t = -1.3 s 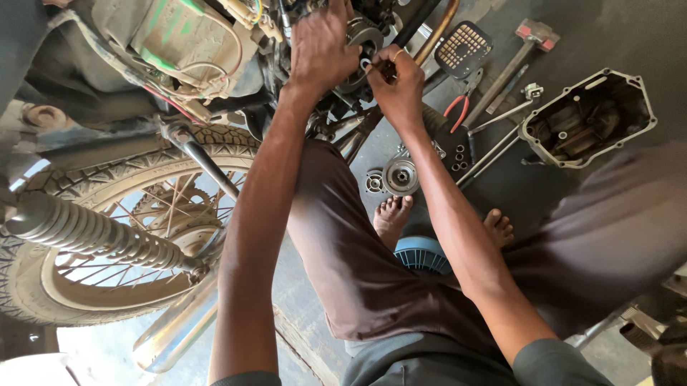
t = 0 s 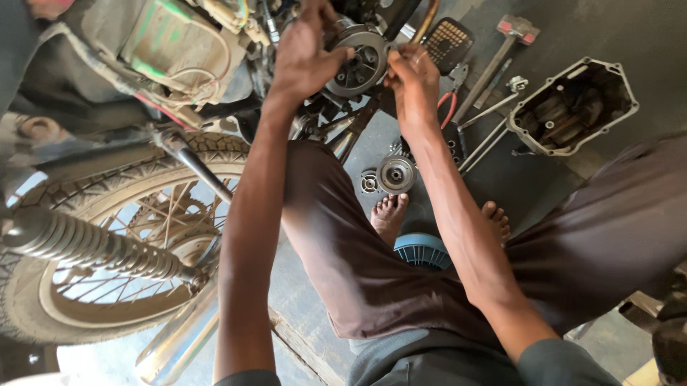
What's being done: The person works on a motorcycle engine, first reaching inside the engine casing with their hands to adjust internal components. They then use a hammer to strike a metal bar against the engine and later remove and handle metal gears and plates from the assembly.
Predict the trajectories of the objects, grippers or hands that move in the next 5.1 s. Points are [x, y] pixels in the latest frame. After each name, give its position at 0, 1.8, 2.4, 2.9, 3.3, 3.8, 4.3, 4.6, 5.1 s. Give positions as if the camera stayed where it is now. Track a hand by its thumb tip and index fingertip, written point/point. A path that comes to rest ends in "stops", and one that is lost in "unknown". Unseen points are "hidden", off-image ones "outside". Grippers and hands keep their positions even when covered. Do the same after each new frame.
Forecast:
toothed clutch hub with dark friction plates: [355, 62] [367, 107] [367, 95] [416, 128] [474, 131] [467, 136] [465, 139] [465, 140] [474, 144]
silver clutch pressure plate: hidden hidden hidden hidden [460, 128] [450, 131] [450, 135] [450, 136] [451, 142]
left hand: [348, 52]/[328, 21] [317, 87]/[327, 89] [323, 80]/[328, 77] [401, 117]/[389, 108] [448, 124]/[455, 103] [463, 139]/[460, 94] [462, 164]/[456, 96] [459, 163]/[455, 96] [469, 177]/[456, 98]
right hand: [397, 57]/[399, 53] [424, 139]/[424, 130] [490, 111]/[490, 103] [383, 177]/[458, 93] [459, 162]/[488, 91] [476, 161]/[478, 96] [481, 151]/[471, 103] [481, 153]/[472, 106] [487, 156]/[465, 106]

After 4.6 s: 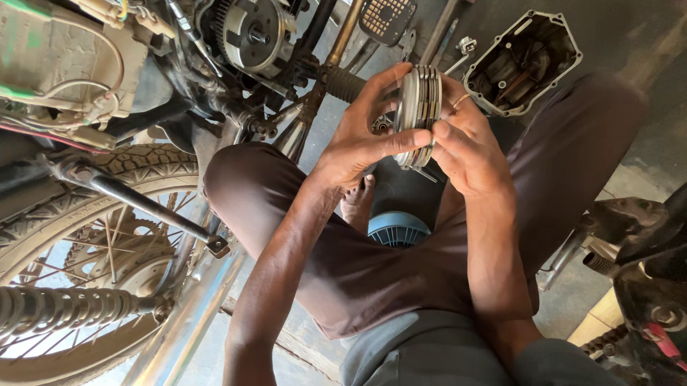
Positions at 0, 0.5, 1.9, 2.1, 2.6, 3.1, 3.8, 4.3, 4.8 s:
toothed clutch hub with dark friction plates: [424, 115] [435, 117] [487, 108] [479, 107] [447, 123] [463, 134] [459, 148] [457, 145] [446, 148]
silver clutch pressure plate: [407, 114] [409, 119] [369, 126] [383, 129] [407, 174] [401, 178] [398, 182] [402, 176] [396, 185]
left hand: [421, 144]/[404, 67] [435, 154]/[406, 68] [344, 112]/[362, 102] [361, 121]/[372, 112] [394, 167]/[396, 165] [395, 167]/[397, 164] [392, 173]/[391, 171] [387, 170]/[382, 166] [366, 187]/[365, 178]
right hand: [442, 127]/[425, 74] [450, 129]/[417, 76] [535, 108]/[473, 70] [515, 101]/[489, 81] [471, 113]/[465, 110] [480, 124]/[471, 120] [473, 142]/[460, 134] [485, 125]/[487, 129] [473, 114]/[484, 113]

